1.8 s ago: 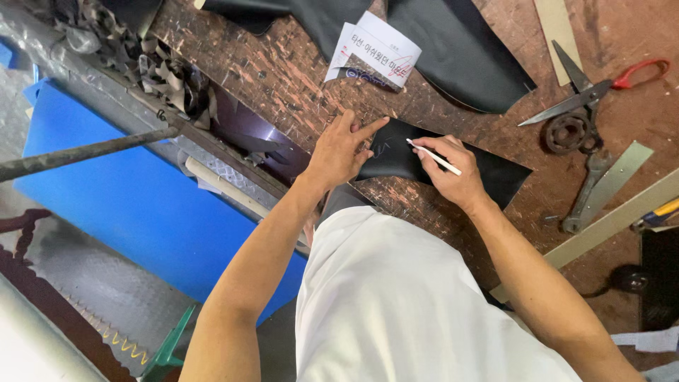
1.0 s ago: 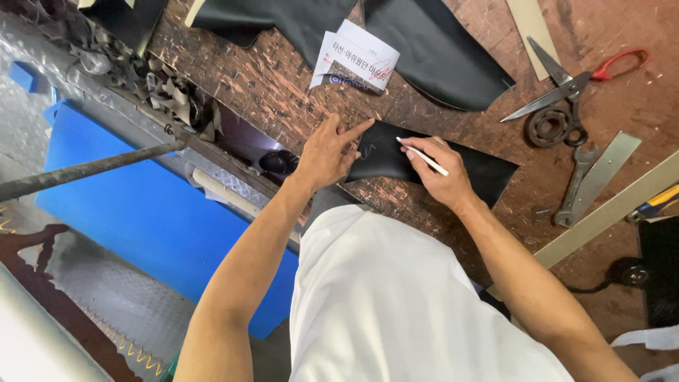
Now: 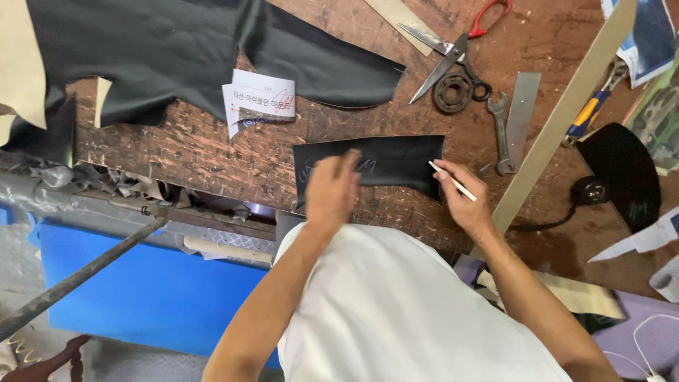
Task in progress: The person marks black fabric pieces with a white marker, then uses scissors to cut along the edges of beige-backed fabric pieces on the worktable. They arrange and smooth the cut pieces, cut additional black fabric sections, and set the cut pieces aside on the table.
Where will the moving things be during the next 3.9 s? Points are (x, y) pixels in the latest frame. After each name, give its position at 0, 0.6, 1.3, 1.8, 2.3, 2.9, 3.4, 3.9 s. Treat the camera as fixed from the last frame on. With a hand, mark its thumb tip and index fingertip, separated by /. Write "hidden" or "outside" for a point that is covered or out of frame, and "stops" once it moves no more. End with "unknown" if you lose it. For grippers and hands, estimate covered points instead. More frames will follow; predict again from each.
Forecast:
small black fabric piece with beige backing: (373, 163) (364, 166) (387, 161) (387, 161) (387, 161) (387, 161) (387, 161) (341, 154)
white marker pen: (453, 181) (449, 183) (465, 215) (477, 224) (564, 242) outside hidden hidden
white printed paper pattern: (259, 100) (259, 100) (259, 100) (353, 156) (559, 246) outside hidden hidden
left hand: (356, 175)/(355, 149) (411, 184)/(428, 147) (370, 145)/(379, 109) (355, 191)/(359, 179) (557, 241)/(557, 231) (617, 140)/(614, 127) (421, 191)/(418, 185) (288, 162)/(270, 153)
right hand: (442, 174)/(438, 163) (440, 176)/(437, 168) (451, 211)/(450, 203) (449, 217)/(454, 197) (532, 251)/(531, 242) outside outside unknown

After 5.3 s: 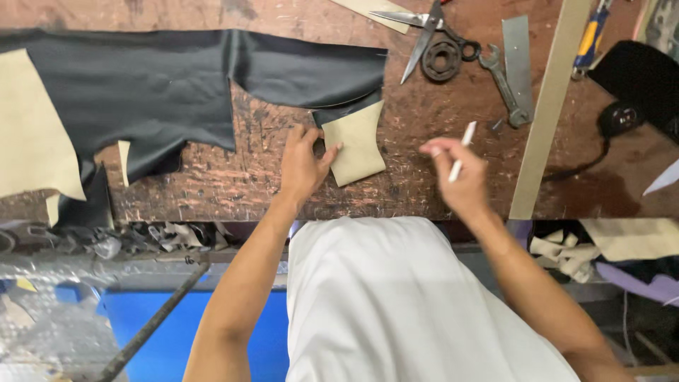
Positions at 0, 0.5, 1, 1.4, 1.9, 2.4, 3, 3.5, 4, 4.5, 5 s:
small black fabric piece with beige backing: (353, 140) (361, 140) (370, 174) (364, 171) (363, 169) (361, 170) (360, 167) (348, 148) (373, 152) (378, 157) (381, 159)
white marker pen: (463, 152) (383, 180) (406, 193) (390, 192) (382, 191) (380, 193) (376, 192) (397, 180) (434, 182) (414, 189) (411, 190)
left hand: (339, 145)/(324, 138) (349, 135)/(337, 113) (359, 183)/(348, 179) (351, 173)/(338, 152) (346, 168)/(340, 145) (315, 163)/(325, 149) (342, 176)/(335, 159) (337, 174)/(335, 159) (388, 182)/(394, 159) (383, 179)/(396, 158) (347, 161)/(361, 142)
right hand: (434, 149)/(428, 144) (369, 194)/(364, 174) (388, 205)/(383, 187) (374, 206)/(366, 187) (365, 205)/(359, 184) (363, 207)/(357, 183) (356, 210)/(352, 181) (370, 188)/(369, 166) (413, 182)/(411, 166) (394, 193)/(395, 174) (389, 195)/(391, 176)

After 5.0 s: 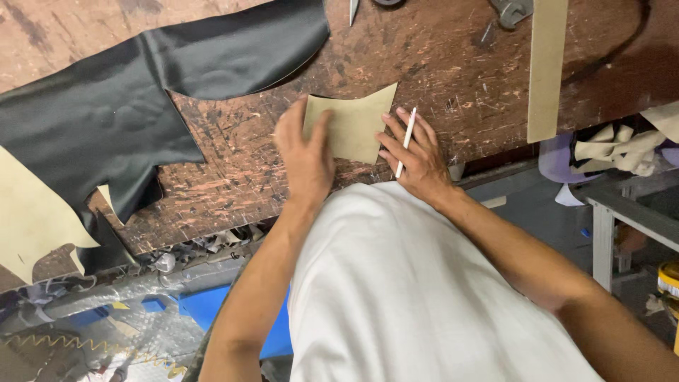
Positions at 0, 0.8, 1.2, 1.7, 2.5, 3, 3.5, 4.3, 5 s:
left hand: (324, 134)/(330, 109) (317, 132)/(320, 113) (317, 133)/(321, 113) (317, 133)/(321, 113) (315, 134)/(319, 112) (317, 132)/(321, 111) (315, 137)/(321, 113) (317, 138)/(324, 113) (368, 122)/(326, 111)

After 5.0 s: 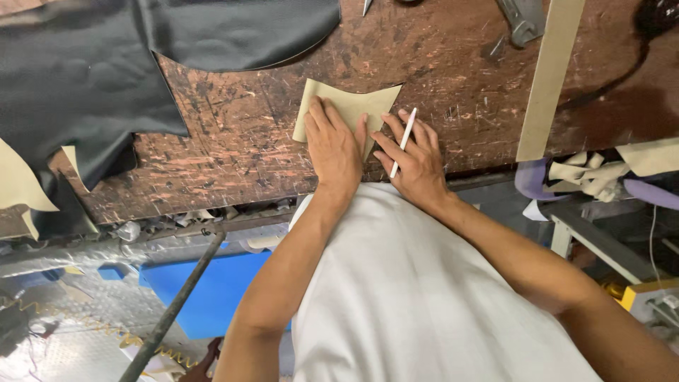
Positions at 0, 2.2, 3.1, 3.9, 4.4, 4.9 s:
white marker pen: (403, 142) hidden outside stops
red-handled scissors: (367, 6) (367, 6) outside (374, 47) (433, 59) (488, 65)
left hand: (365, 117)/(324, 99) (373, 117)/(329, 99) (380, 117)/(331, 95) (380, 99)/(331, 91) (387, 101)/(333, 92) (393, 103)/(334, 95)

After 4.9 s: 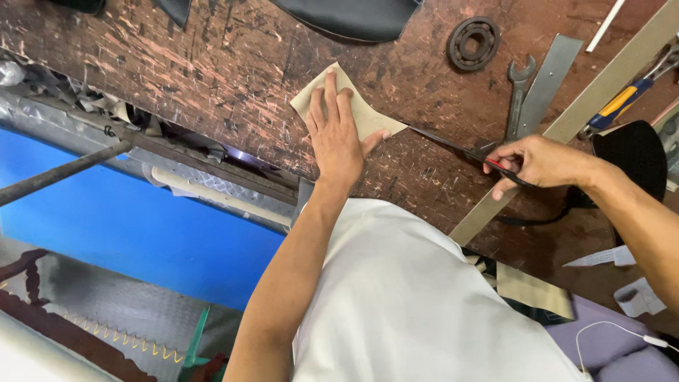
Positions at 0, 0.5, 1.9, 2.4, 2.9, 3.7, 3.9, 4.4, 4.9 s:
red-handled scissors: (472, 155) (465, 152) (461, 148) (460, 149) (454, 147) (450, 145) (450, 145) (451, 145) (444, 144)
right hand: (491, 197)/(489, 176) (483, 195)/(480, 172) (478, 194)/(478, 169) (477, 194)/(478, 168) (471, 192)/(473, 167) (464, 190)/(468, 162) (463, 189)/(467, 161) (465, 187)/(466, 164) (458, 189)/(462, 163)

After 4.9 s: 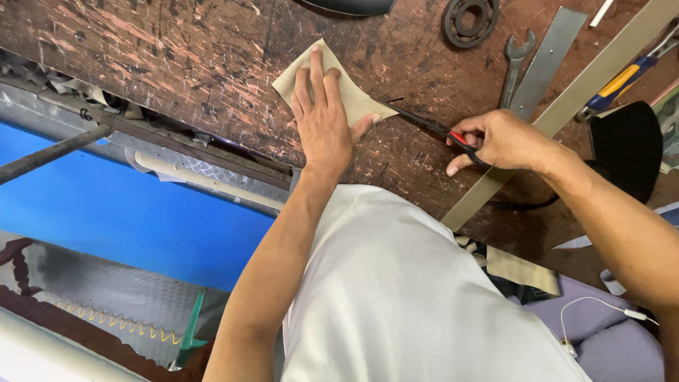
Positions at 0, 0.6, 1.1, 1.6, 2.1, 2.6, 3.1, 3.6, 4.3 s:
red-handled scissors: (437, 127) (435, 118) (386, 84) (384, 71) (402, 81) (399, 70) (399, 68) (397, 69) (473, 93)
left hand: (378, 120)/(334, 72) (379, 121)/(330, 65) (379, 121)/(324, 57) (379, 119)/(328, 53) (382, 120)/(328, 55) (381, 119)/(328, 55) (383, 120)/(329, 55) (381, 120)/(328, 56) (352, 100)/(327, 50)
right hand: (451, 175)/(455, 147) (440, 165)/(446, 145) (390, 133)/(412, 107) (394, 119)/(413, 92) (419, 122)/(423, 103) (423, 116)/(430, 90) (423, 119)/(432, 88) (419, 118)/(429, 92) (474, 135)/(495, 92)

